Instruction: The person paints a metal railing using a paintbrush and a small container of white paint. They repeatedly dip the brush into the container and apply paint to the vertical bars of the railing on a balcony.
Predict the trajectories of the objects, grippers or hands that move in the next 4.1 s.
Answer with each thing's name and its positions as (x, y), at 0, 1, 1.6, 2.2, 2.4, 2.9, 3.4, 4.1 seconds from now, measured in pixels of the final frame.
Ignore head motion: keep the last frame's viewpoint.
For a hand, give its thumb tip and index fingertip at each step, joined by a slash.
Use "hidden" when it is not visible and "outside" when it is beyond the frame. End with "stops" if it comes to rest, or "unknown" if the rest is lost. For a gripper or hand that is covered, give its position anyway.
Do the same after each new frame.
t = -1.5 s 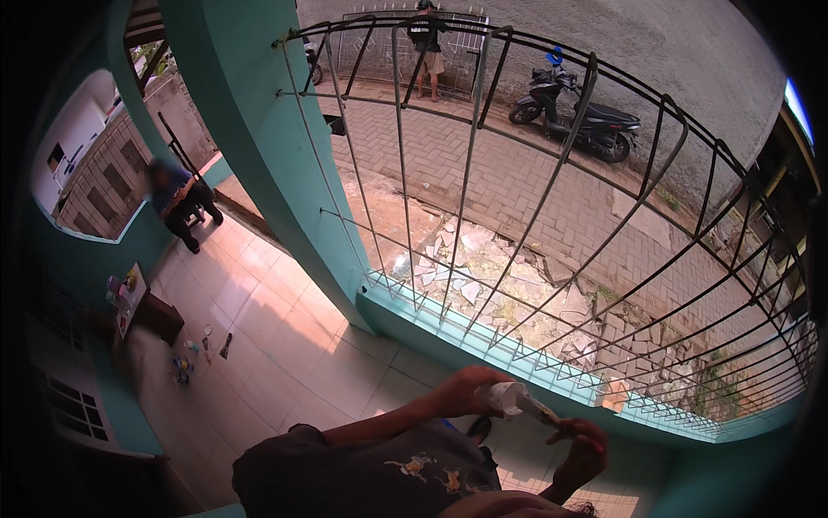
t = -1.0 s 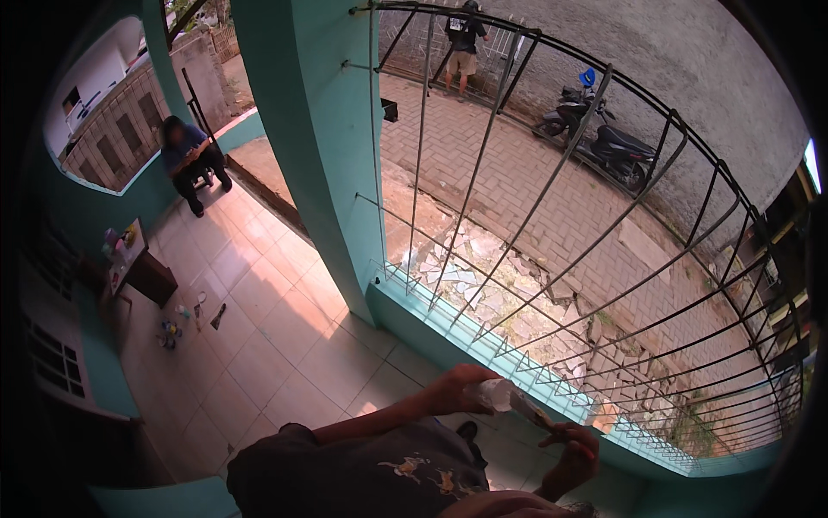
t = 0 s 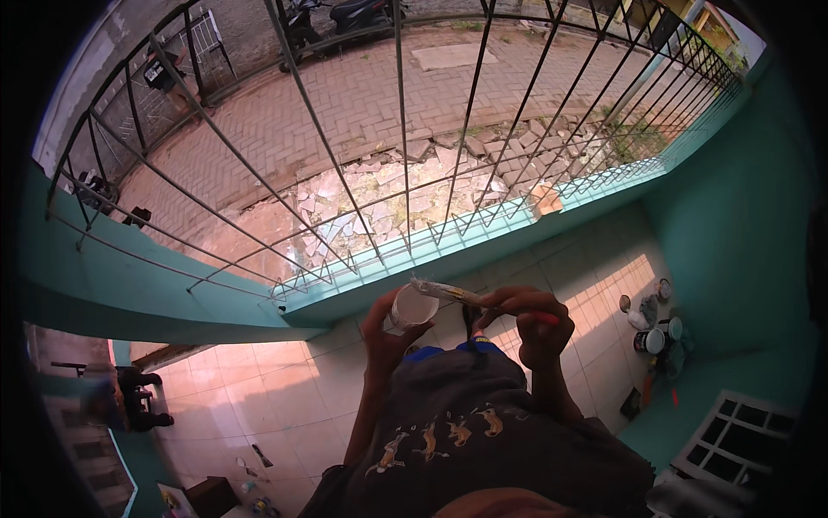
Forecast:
small plastic paint cup: (411, 310) (430, 286) (448, 273) (461, 292) (458, 290) (450, 291) (445, 294) (365, 323)
paintbrush with red-tipped handle: (477, 300) (504, 254) (522, 252) (500, 271) (497, 266) (480, 264) (471, 266) (394, 305)
left hand: (431, 323)/(403, 293) (447, 301)/(423, 271) (464, 291)/(441, 253) (469, 303)/(457, 268) (471, 304)/(457, 268) (471, 301)/(455, 268) (465, 304)/(448, 269) (391, 338)/(354, 308)
right hand: (520, 319)/(508, 304) (547, 269)/(528, 258) (577, 260)/(555, 249) (496, 290)/(497, 263) (492, 285)/(489, 263) (475, 281)/(471, 260) (465, 280)/(463, 265) (446, 298)/(421, 280)

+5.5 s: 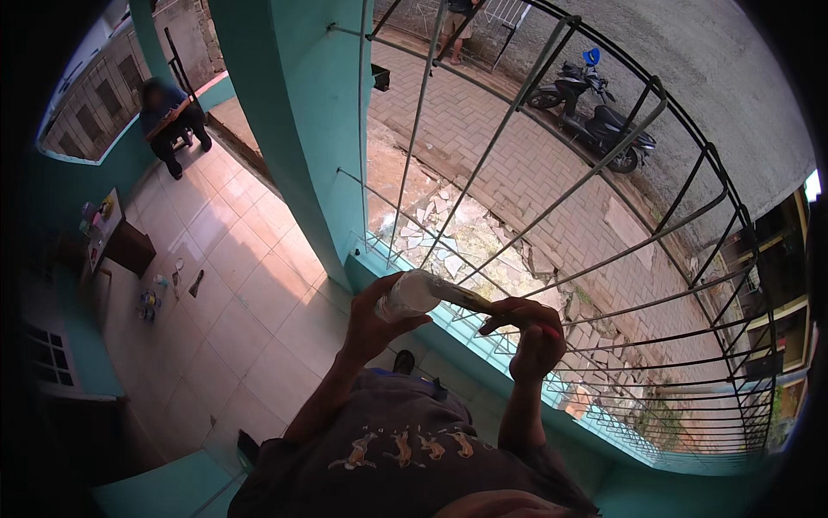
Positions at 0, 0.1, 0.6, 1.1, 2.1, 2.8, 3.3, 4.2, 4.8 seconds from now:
small plastic paint cup: (408, 297) (412, 293) (370, 264) (297, 233) (306, 236) (285, 258) (272, 248) stops
paintbrush with red-tipped handle: (489, 308) (494, 301) (439, 260) (328, 233) (372, 250) outside outside outside outside
left hand: (427, 321)/(410, 276) (431, 316)/(411, 272) (391, 288)/(371, 245) (304, 257)/(304, 215) (304, 261)/(314, 219) (286, 280)/(290, 245) (277, 270)/(279, 235) (270, 266)/(273, 237) unknown
right hand: (537, 329)/(513, 308) (545, 321)/(520, 300) (487, 268)/(468, 254) (345, 241)/(354, 231) (413, 279)/(387, 256) (465, 6)/(475, 3) outside outside outside

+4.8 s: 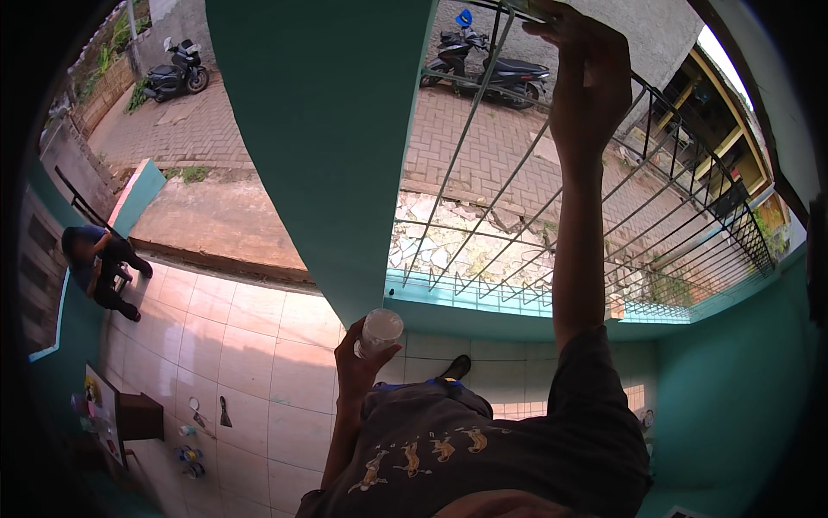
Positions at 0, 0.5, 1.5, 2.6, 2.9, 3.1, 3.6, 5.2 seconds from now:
paintbrush with red-tipped handle: (528, 10) (493, 44) (499, 32) (496, 43) (499, 44) (497, 35) (509, 35) (487, 42)
right hand: (574, 25)/(566, 15) (476, 82)/(485, 70) (485, 64)/(494, 47) (484, 74)/(497, 62) (475, 79)/(487, 67) (467, 70)/(478, 59) (489, 69)/(498, 61) (455, 84)/(466, 74)

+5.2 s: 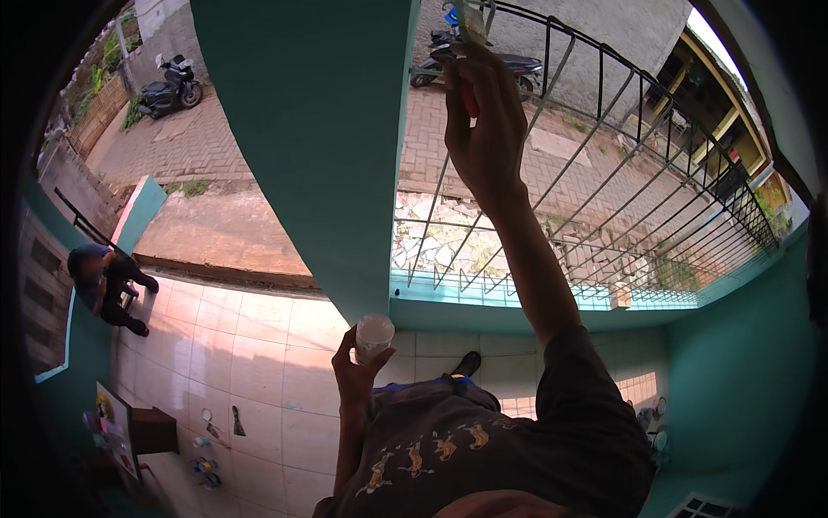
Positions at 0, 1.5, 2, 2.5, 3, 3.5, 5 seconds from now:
paintbrush with red-tipped handle: (472, 36) (486, 7) (485, 13) (509, 32) (495, 34) (553, 52) (568, 44)
right hand: (444, 79)/(454, 69) (531, 24)/(526, 25) (529, 33)/(525, 34) (538, 69)/(522, 52) (502, 71)/(500, 67) (562, 98)/(558, 88) (598, 85)/(596, 76)

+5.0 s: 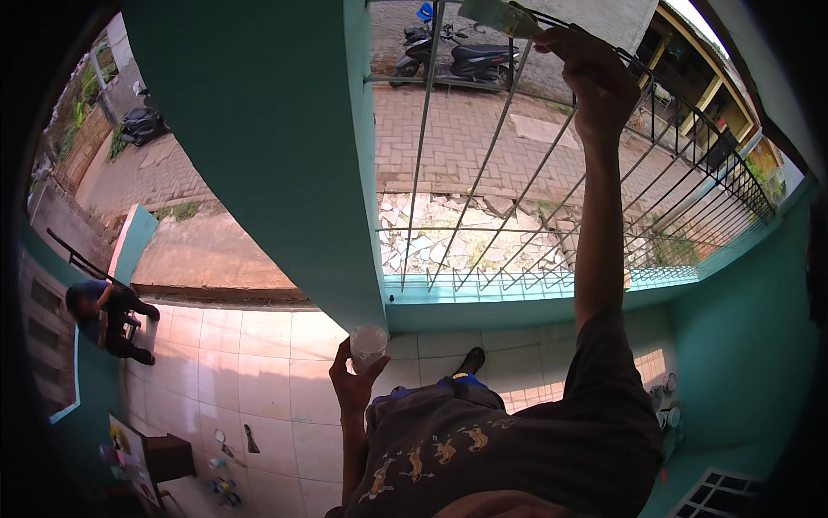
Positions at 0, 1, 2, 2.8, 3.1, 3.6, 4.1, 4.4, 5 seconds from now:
paintbrush with red-tipped handle: (528, 27) (518, 47) (520, 56) (520, 72) (528, 49) (533, 55) (540, 57) (538, 44) (545, 48)
right hand: (566, 67)/(562, 57) (534, 95)/(523, 83) (511, 104)/(517, 87) (512, 112)/(517, 95) (519, 90)/(525, 75) (526, 96)/(532, 82) (533, 93)/(542, 80) (540, 78)/(540, 62) (552, 84)/(550, 67)

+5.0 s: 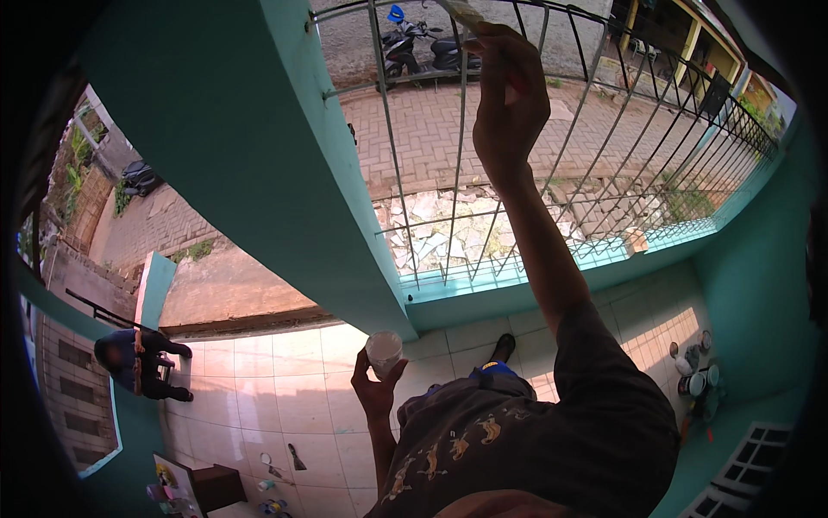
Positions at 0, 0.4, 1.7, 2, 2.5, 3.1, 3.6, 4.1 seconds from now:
small plastic paint cup: (384, 352) (382, 352) (388, 343) (390, 343) (396, 334) (402, 326) stops
paintbrush with red-tipped handle: (474, 23) (438, 50) (536, 16) (542, 25) (535, 26) (559, 41) (590, 19) (566, 21)
left hand: (406, 362)/(379, 345) (405, 362)/(377, 344) (411, 353)/(385, 335) (412, 353)/(386, 334) (417, 347)/(390, 327) (422, 339)/(396, 318) stops
right hand: (490, 56)/(485, 40) (445, 86)/(444, 71) (588, 50)/(577, 37) (592, 55)/(582, 46) (584, 57)/(573, 46) (602, 63)/(588, 50) (620, 16)/(596, 13) (612, 22)/(589, 21)

